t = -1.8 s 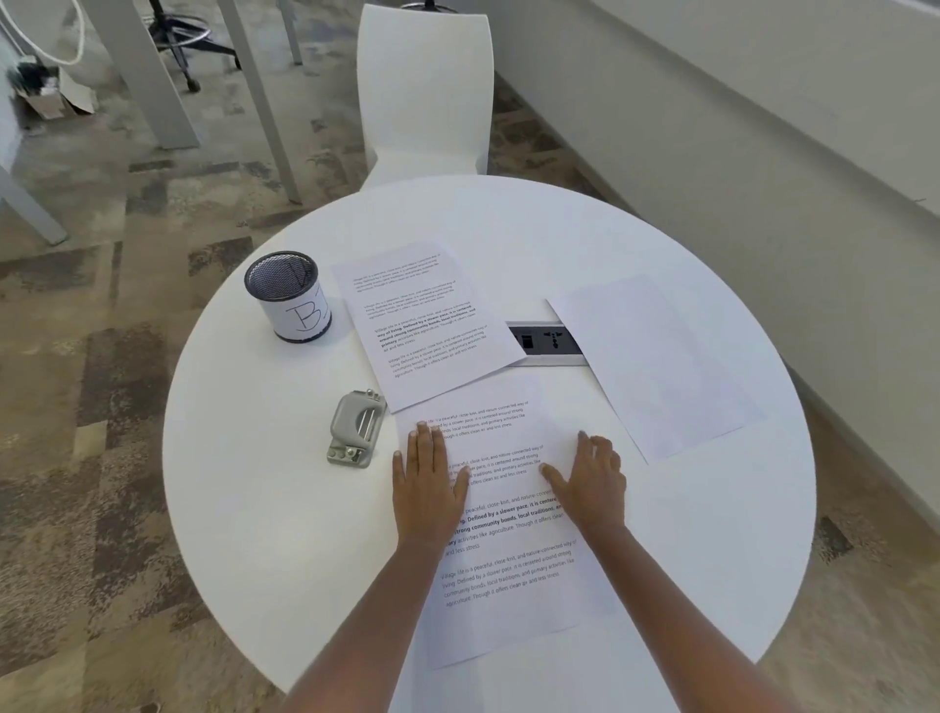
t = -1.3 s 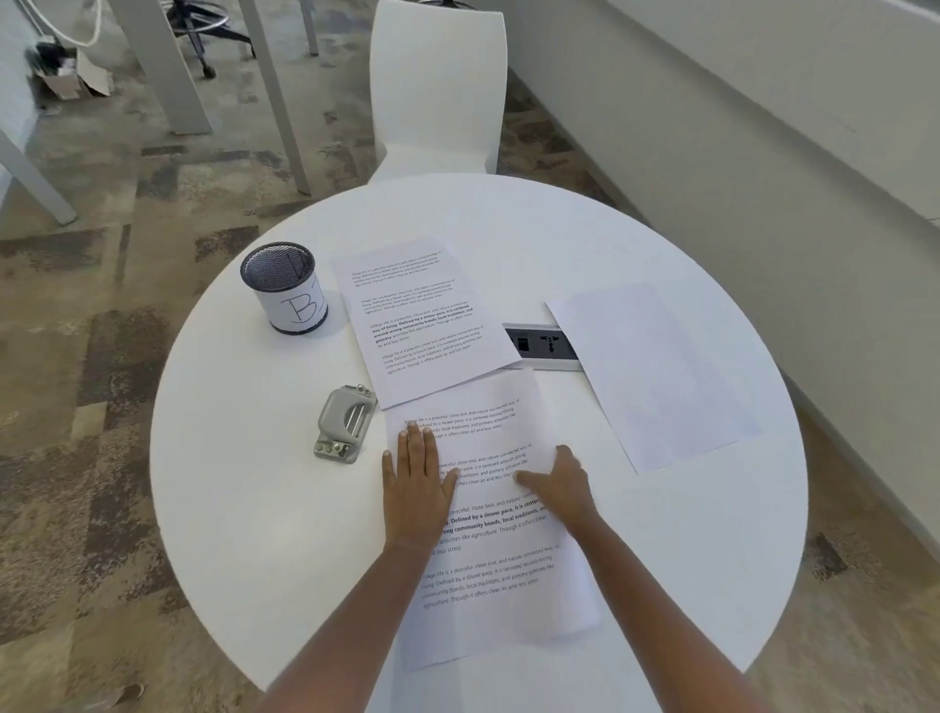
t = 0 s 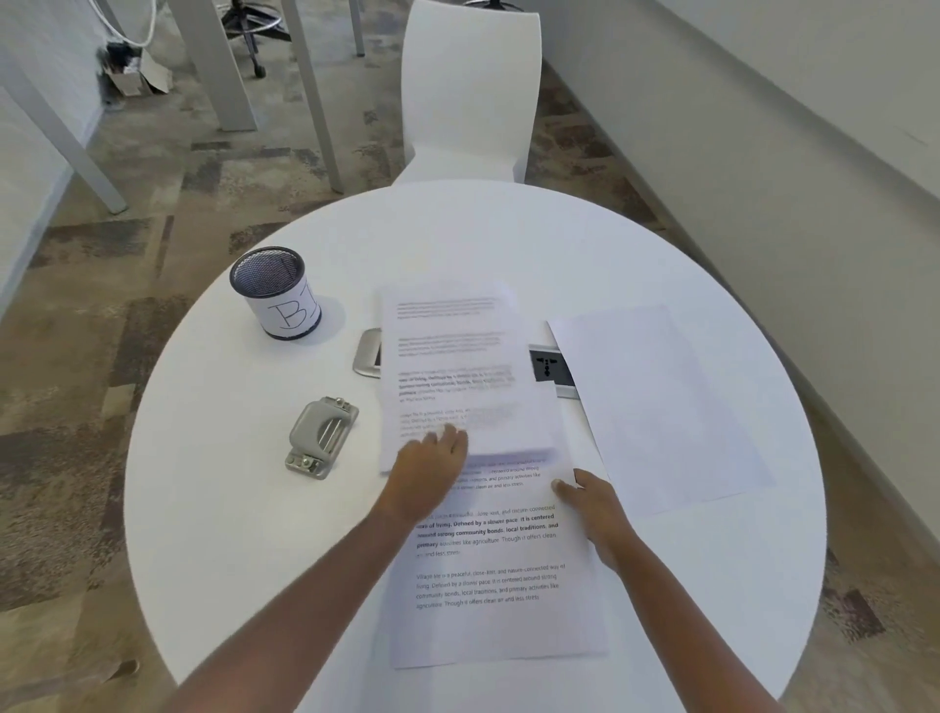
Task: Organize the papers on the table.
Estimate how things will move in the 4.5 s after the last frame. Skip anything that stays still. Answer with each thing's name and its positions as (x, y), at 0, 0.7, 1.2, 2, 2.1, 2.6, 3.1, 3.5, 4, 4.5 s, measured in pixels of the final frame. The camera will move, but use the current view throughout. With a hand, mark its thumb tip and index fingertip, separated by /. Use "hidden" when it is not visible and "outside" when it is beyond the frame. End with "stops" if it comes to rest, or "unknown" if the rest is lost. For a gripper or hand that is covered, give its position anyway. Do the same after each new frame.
printed paper sheet: (492, 526) (499, 605) (476, 610) (487, 581) (489, 583) (463, 581) (489, 589) (489, 605) (493, 609) hidden
printed paper sheet: (458, 373) (460, 449) (477, 427) (458, 423) (458, 425) (427, 493) (378, 425) (395, 419) hidden hidden
printed paper sheet: (658, 404) (658, 404) (658, 404) (640, 393) (637, 396) (484, 416) (476, 363) (498, 434) (464, 428) (540, 261)
left hand: (422, 490)/(438, 455) (497, 566)/(494, 545) (423, 462)/(423, 450) (408, 465)/(406, 447) (409, 466)/(407, 446) (411, 465)/(406, 449) (409, 465)/(411, 449) (410, 466)/(406, 446) (419, 451)/(416, 426) (452, 331)/(447, 307)
right hand: (552, 486)/(550, 485) (545, 478)/(542, 462) (553, 470)/(550, 459) (640, 486)/(638, 432) (654, 487)/(640, 433) (537, 531)/(497, 489) (560, 470)/(558, 436) (571, 515)/(561, 485) (549, 498)/(555, 474) (597, 382)/(607, 368)

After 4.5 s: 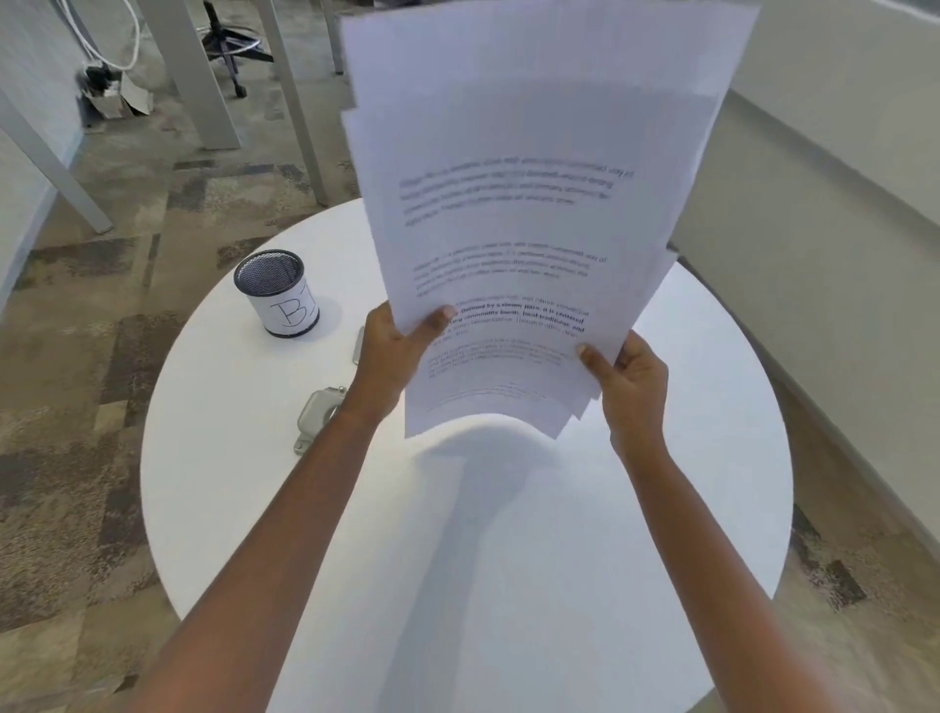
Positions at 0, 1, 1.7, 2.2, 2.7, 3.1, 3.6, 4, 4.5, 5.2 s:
printed paper sheet: (521, 250) (492, 357) (496, 407) (501, 385) (505, 399) (502, 394) (521, 395) (500, 328) (498, 369) (452, 342)
left hand: (446, 309)/(441, 289) (419, 376)/(413, 346) (390, 356)/(390, 357) (376, 373)/(380, 365) (390, 415)/(388, 399) (390, 407)/(364, 371) (443, 367)/(447, 363) (430, 358)/(427, 343) (424, 397)/(427, 390) (428, 396)/(428, 390)
right hand: (576, 352)/(584, 336) (580, 420)/(576, 429) (630, 379)/(627, 382) (590, 437)/(586, 420) (583, 461)/(579, 444) (601, 447)/(595, 431) (639, 353)/(628, 357) (587, 391)/(592, 350) (566, 417)/(553, 400) (581, 432)/(542, 436)

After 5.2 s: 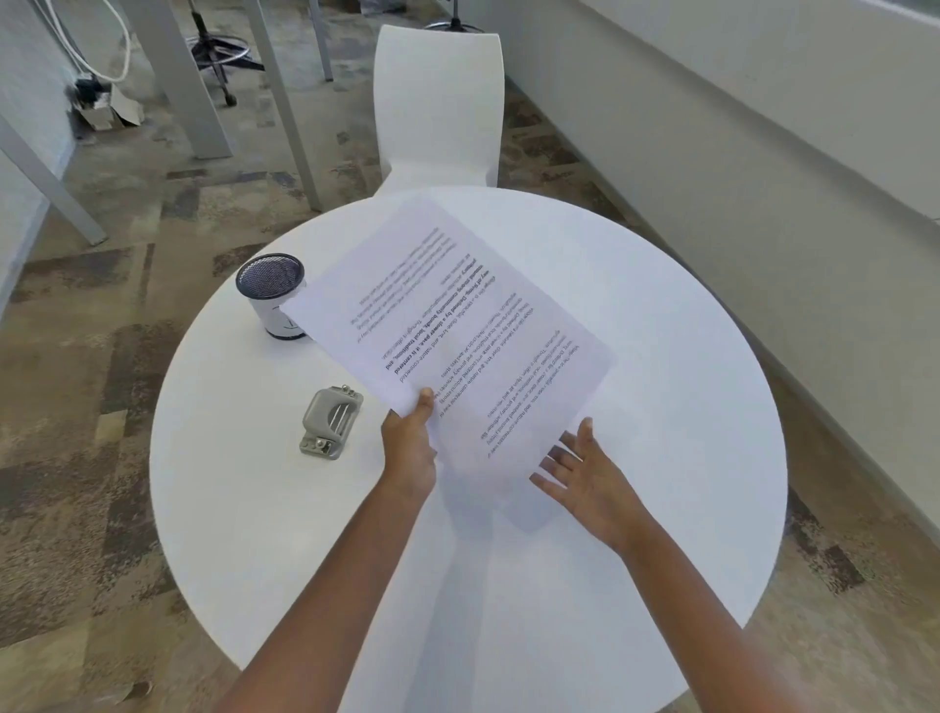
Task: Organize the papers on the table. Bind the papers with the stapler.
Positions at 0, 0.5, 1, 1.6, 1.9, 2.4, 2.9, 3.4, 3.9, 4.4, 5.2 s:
printed paper sheet: (452, 335) (502, 410) (507, 362) (505, 398) (479, 368) (496, 395) (516, 430) (501, 465) (505, 463) (503, 463) (515, 442)
gray metal hole punch: (331, 420) (331, 420) (331, 420) (331, 420) (331, 420) (331, 420) (331, 420) (331, 420) (331, 420) (322, 414) (373, 431)
left hand: (430, 389)/(431, 383) (391, 409)/(396, 400) (391, 381)/(388, 360) (402, 406)/(406, 393) (412, 421)/(409, 408) (446, 448)/(442, 434) (431, 480)/(429, 467) (420, 488)/(413, 480) (422, 491)/(414, 481) (318, 404)/(299, 402) (371, 425)/(366, 434)
right hand: (580, 419)/(542, 426) (604, 447)/(602, 421) (616, 413)/(611, 393) (612, 441)/(627, 424) (550, 448)/(534, 453) (545, 435)/(543, 419) (570, 463)/(567, 446) (564, 473)/(569, 458) (562, 489)/(556, 479) (563, 485)/(556, 480) (582, 473)/(572, 460)

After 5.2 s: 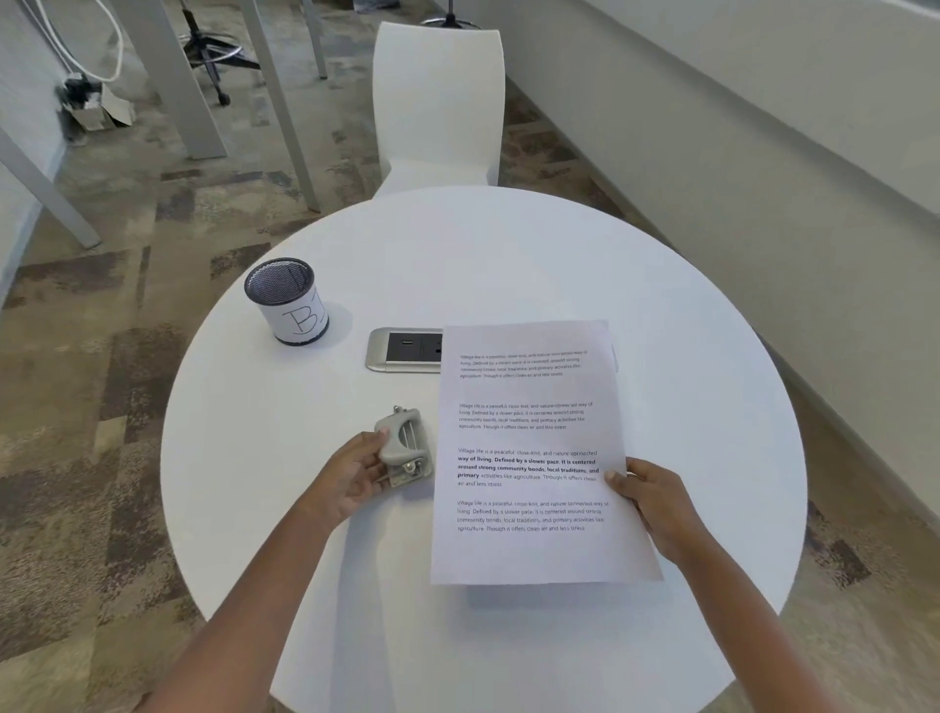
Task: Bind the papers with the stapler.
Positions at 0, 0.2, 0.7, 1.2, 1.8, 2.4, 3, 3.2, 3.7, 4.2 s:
printed paper sheet: (535, 448) (536, 461) (532, 456) (541, 453) (549, 457) (557, 442) (556, 457) (554, 458) (598, 436) (610, 439)
gray metal hole punch: (402, 445) (412, 446) (429, 446) (441, 447) (448, 450) (456, 430) (458, 447) (454, 449) (401, 430) (362, 428)
left hand: (387, 433)/(383, 443) (398, 432)/(405, 433) (422, 436)/(430, 431) (433, 437)/(439, 438) (438, 440)/(443, 438) (447, 425)/(451, 418) (459, 436)/(453, 434) (452, 437)/(449, 438) (393, 416)/(389, 418) (357, 418)/(354, 416)
right hand: (604, 479)/(593, 466) (606, 476)/(597, 466) (604, 472)/(594, 460) (611, 476)/(604, 464) (618, 479)/(610, 467) (629, 470)/(619, 458) (625, 478)/(617, 468) (624, 482)/(615, 472) (669, 473)/(662, 462) (677, 482)/(669, 468)

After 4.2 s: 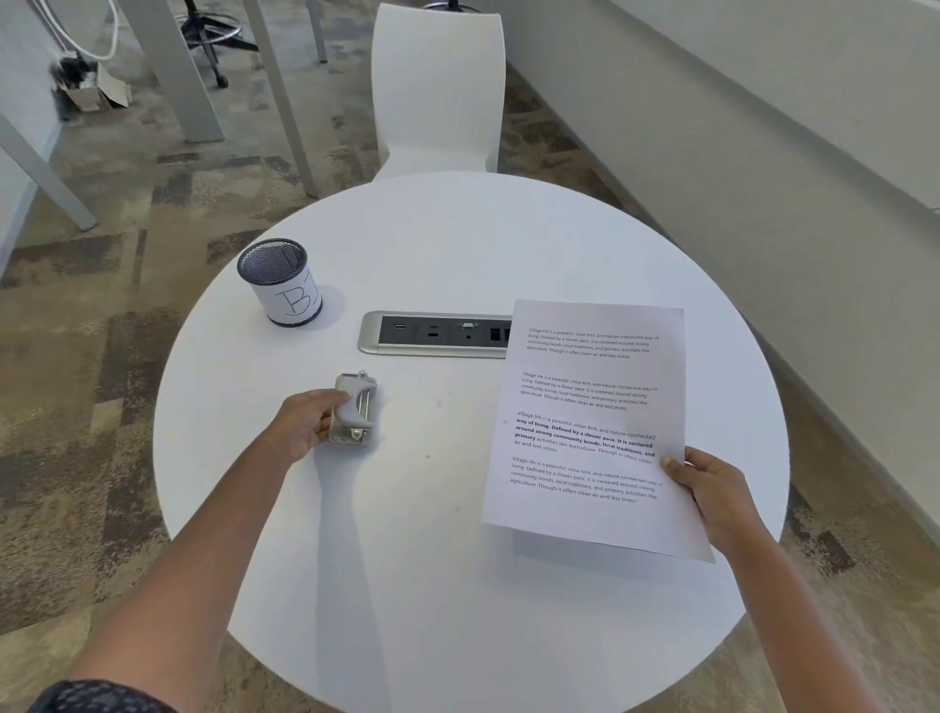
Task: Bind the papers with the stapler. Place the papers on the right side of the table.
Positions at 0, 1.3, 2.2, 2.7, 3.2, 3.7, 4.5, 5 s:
printed paper sheet: (596, 422) (586, 430) (599, 343) (594, 358) (630, 402) (659, 456) (667, 475) (668, 478)
left hand: (348, 397)/(345, 395) (341, 413)/(328, 410) (496, 354)/(501, 348) (489, 388)/(498, 388) (553, 410)/(556, 408) (595, 459)/(588, 452) (604, 473)/(594, 444) (602, 471)/(589, 443)
right hand: (660, 464)/(653, 450) (652, 469)/(644, 457) (656, 418)/(656, 404) (658, 421)/(645, 417) (711, 428)/(706, 417) (738, 469)/(734, 465) (749, 487)/(751, 474) (755, 480)/(759, 455)

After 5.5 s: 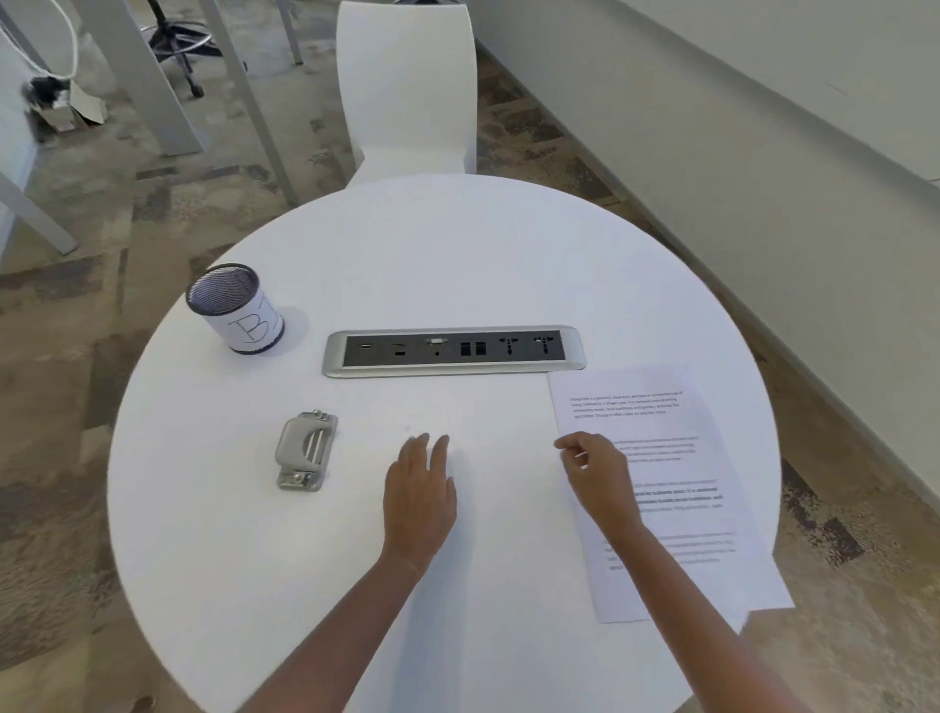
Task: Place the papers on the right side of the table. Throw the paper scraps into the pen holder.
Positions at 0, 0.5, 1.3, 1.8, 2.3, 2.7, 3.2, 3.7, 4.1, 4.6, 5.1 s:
tiny paper scrap: (411, 429) (411, 429) (400, 434) (396, 432) (401, 435) (359, 353) (220, 273) hidden hidden hidden hidden
left hand: (445, 496)/(441, 453) (278, 439)/(276, 410) (239, 444)/(240, 421) (236, 446)/(240, 422) (235, 447)/(240, 424) (233, 437)/(241, 410) stops
right hand: (572, 452)/(558, 446) (430, 430)/(427, 421) (413, 430)/(416, 434) (426, 437)/(409, 444) (421, 437)/(425, 439) (367, 355)/(364, 352) (238, 279)/(228, 284) (289, 309)/(290, 306) (407, 403)/(404, 408) (408, 433)/(413, 442) (418, 434)/(400, 443)

